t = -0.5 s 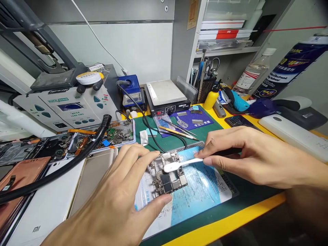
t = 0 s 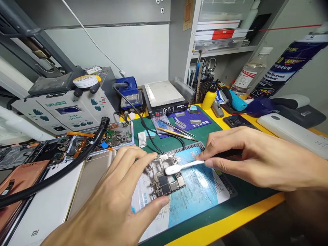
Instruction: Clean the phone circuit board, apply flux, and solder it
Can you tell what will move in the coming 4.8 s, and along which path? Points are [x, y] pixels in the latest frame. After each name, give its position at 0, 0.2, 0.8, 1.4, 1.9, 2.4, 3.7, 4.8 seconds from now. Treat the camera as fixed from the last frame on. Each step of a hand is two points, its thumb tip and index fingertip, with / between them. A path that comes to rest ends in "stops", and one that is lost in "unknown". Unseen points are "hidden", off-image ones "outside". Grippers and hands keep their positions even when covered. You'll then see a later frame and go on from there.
white toothbrush: [193, 164] [194, 163] [196, 160] [195, 164] [189, 166] [196, 163] [187, 170] [189, 178]
right hand: [208, 167]/[212, 173] [207, 165]/[209, 170] [210, 166]/[204, 164] [211, 170]/[211, 171] [203, 171]/[202, 172] [209, 169]/[206, 167] [199, 173]/[200, 176] [203, 181]/[208, 188]

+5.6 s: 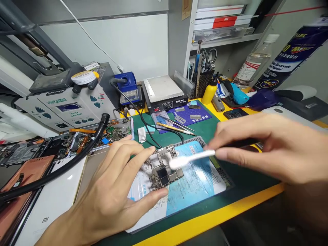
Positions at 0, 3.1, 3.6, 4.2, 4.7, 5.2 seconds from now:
white toothbrush: [201, 155] hidden hidden hidden hidden [186, 122]
phone circuit board: [165, 167] [162, 161] [162, 157] [156, 147] [153, 156] [160, 161]
right hand: [217, 155]/[210, 158] [175, 156]/[178, 150] [176, 153]/[180, 148] [171, 143]/[178, 143] [164, 154]/[164, 141] [174, 189]/[158, 141]

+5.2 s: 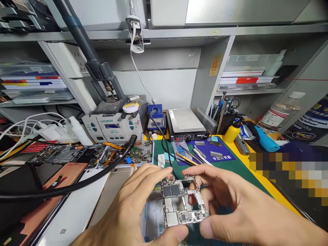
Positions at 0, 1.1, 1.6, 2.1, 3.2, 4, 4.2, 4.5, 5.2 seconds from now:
phone circuit board: [183, 201] [188, 203] [191, 217] [196, 217] [195, 217] [201, 236] stops
round flux tin: [131, 109] [131, 109] [131, 109] [131, 109] [131, 110] [173, 196] [179, 186] [184, 190] [179, 200]
white and yellow tin lid: [131, 107] [131, 107] [131, 107] [131, 107] [132, 106] [175, 194] [181, 185] [186, 188] [184, 200]
left hand: [176, 221]/[174, 174] [177, 224]/[177, 187] unknown
right hand: [201, 243]/[182, 176] [214, 236]/[190, 197] outside/[195, 209] outside/[199, 202] outside/[192, 189] outside/[192, 170] [198, 224]/[186, 173] [189, 209]/[184, 185] [190, 243]/[190, 217]

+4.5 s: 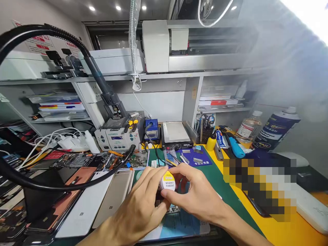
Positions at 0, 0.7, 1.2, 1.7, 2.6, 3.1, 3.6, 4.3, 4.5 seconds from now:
round flux tin: [167, 184] [163, 191] [161, 200] [164, 187] [163, 191] [162, 191] [165, 188] [163, 187] [163, 189]
white and yellow tin lid: [168, 183] [166, 191] [164, 200] [166, 186] [165, 190] stops
left hand: [162, 191]/[170, 171] [159, 195]/[167, 185] [158, 203]/[164, 189] [160, 189]/[166, 177] [158, 196]/[165, 179] [160, 195]/[166, 179] [161, 195]/[166, 176] [163, 196]/[167, 181] [161, 197]/[167, 183]
right hand: [164, 191]/[164, 178] [162, 208]/[165, 197] [162, 222]/[166, 202] [162, 198]/[160, 185] [161, 203]/[161, 195] [161, 201]/[160, 194] [163, 197]/[160, 188] [165, 183]/[159, 188] [163, 188]/[158, 189]

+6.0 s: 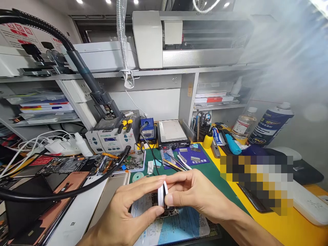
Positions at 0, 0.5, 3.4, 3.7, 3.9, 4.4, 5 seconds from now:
round flux tin: [161, 196] [159, 190] [142, 202] stops
white and yellow tin lid: [166, 193] [171, 189] [186, 158] [186, 157] [183, 158] [178, 163] [148, 151]
left hand: [159, 205]/[168, 182] [156, 203]/[157, 177] unknown
right hand: [164, 208]/[153, 185] [174, 195]/[158, 178] [187, 150]/[180, 157] [188, 149]/[181, 156] [186, 152]/[179, 155] [182, 155]/[177, 158] [193, 144]/[189, 146]

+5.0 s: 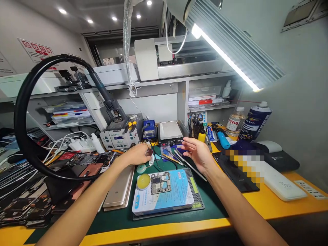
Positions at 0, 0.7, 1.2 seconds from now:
right hand: [184, 138]/[182, 140] [181, 158]/[184, 157] [173, 156]/[174, 153]

